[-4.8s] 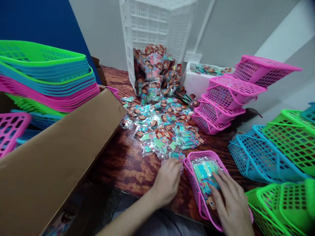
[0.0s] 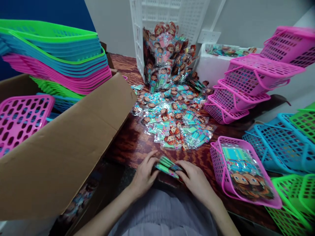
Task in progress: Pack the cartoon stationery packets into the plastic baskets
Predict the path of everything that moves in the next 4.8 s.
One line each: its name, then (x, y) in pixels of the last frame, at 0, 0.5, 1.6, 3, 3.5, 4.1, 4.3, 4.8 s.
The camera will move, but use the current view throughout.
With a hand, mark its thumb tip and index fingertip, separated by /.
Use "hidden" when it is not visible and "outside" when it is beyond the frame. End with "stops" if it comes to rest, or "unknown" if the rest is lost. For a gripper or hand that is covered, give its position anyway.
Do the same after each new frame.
bunch of cartoon stationery packets: (168, 168) (168, 168) (172, 183) (171, 174) (170, 176) (170, 178) (169, 179) (170, 181)
left hand: (156, 169)/(160, 163) (157, 169)/(158, 154) (159, 170)/(172, 163) (159, 170)/(162, 171) (157, 171)/(162, 171) (157, 173)/(163, 172) (157, 174)/(164, 172) (160, 172)/(167, 167)
right hand: (179, 171)/(174, 165) (176, 171)/(172, 167) (173, 176)/(171, 175) (173, 139)/(177, 137) (183, 154)/(173, 141) (183, 178)/(174, 159) (179, 177)/(170, 166) (170, 163)/(166, 162)

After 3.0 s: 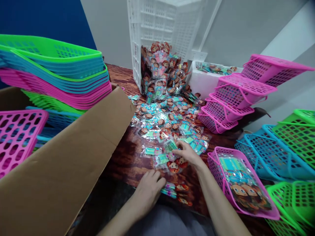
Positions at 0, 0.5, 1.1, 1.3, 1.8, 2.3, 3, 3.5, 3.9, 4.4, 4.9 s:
bunch of cartoon stationery packets: (172, 191) (172, 193) (172, 195) (171, 197) (172, 199) (172, 199) (170, 194) (171, 194) (168, 193) stops
left hand: (159, 187)/(163, 188) (158, 188)/(163, 187) (158, 190)/(164, 189) (158, 191)/(165, 188) (161, 189)/(168, 183) (162, 191)/(166, 187) (159, 191)/(165, 187) (154, 190)/(167, 176) (154, 190)/(162, 184) stops
right hand: (172, 151)/(176, 149) (184, 168)/(173, 154) (185, 195)/(175, 173) (181, 194)/(171, 182) (171, 178)/(167, 178) (172, 172)/(169, 168) (175, 180)/(170, 181) (156, 154)/(153, 148) (160, 156)/(153, 149) (182, 164)/(172, 152) (171, 174)/(169, 168)

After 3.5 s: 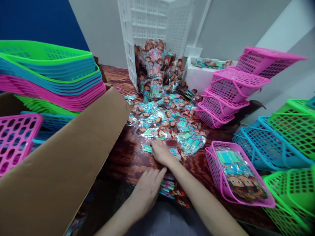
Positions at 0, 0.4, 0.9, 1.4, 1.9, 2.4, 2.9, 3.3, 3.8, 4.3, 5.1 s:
left hand: (154, 186)/(166, 171) (154, 186)/(161, 179) (154, 186)/(161, 181) (156, 185)/(162, 180) (155, 187)/(162, 179) (154, 187)/(162, 177) (159, 183)/(164, 178) (153, 186)/(167, 169) (152, 186)/(165, 172) (156, 187)/(166, 173) (151, 183)/(160, 164)
right hand: (154, 151)/(151, 145) (158, 153)/(151, 146) (181, 160)/(171, 148) (169, 169)/(167, 164) (174, 158)/(174, 152) (181, 156)/(178, 153) (165, 172)/(162, 174) (189, 140)/(189, 133) (169, 148)/(170, 143) (173, 153)/(171, 147) (170, 168)/(165, 168)

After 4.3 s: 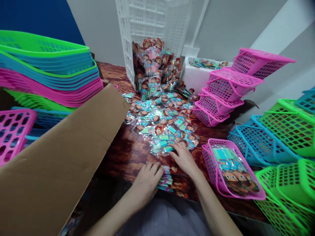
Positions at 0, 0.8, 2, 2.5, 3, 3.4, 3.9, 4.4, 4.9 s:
bunch of cartoon stationery packets: (167, 180) (164, 180) (162, 167) (239, 161) (226, 158) (233, 157) (228, 160) (230, 162) (234, 167)
left hand: (153, 184)/(164, 171) (149, 180)/(158, 161) (156, 178)/(157, 170) (254, 169)/(239, 163) unknown
right hand: (171, 151)/(169, 145) (167, 165)/(162, 165) (188, 155)/(182, 145) (253, 160)/(239, 149) (243, 152)/(243, 144) (231, 157)/(225, 148) (232, 157)/(226, 147) (239, 158)/(233, 147) (242, 161)/(235, 150)

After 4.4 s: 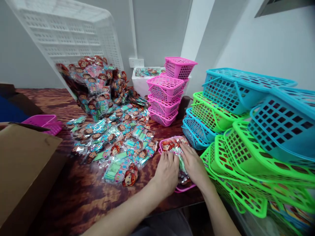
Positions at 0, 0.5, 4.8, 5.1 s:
bunch of cartoon stationery packets: (177, 159) (180, 163) (167, 170) (167, 170)
left hand: (175, 167)/(178, 162) (179, 157)/(179, 148) (159, 163)/(158, 161) (159, 162)/(157, 160)
right hand: (182, 153)/(178, 144) (184, 155)/(179, 146) (158, 152)/(158, 145) (158, 151)/(157, 145)

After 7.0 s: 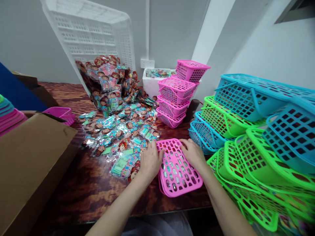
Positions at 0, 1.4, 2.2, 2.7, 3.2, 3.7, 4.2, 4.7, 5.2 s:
pink perforated basket lid: (177, 167) (175, 167) (172, 167) (173, 166) (171, 168) stops
left hand: (162, 149)/(158, 147) (155, 148)/(156, 142) (153, 170)/(157, 165) (166, 199)/(171, 181) (158, 198)/(166, 190) (161, 187)/(161, 198) (161, 187)/(160, 197) (153, 147)/(153, 150) (152, 147)/(152, 149)
right hand: (183, 145)/(179, 141) (182, 147)/(179, 140) (161, 195)/(162, 170) (164, 193)/(163, 170) (162, 197)/(160, 173) (165, 193)/(159, 173) (167, 193)/(159, 174) (166, 195)/(161, 176) (201, 180)/(199, 170)

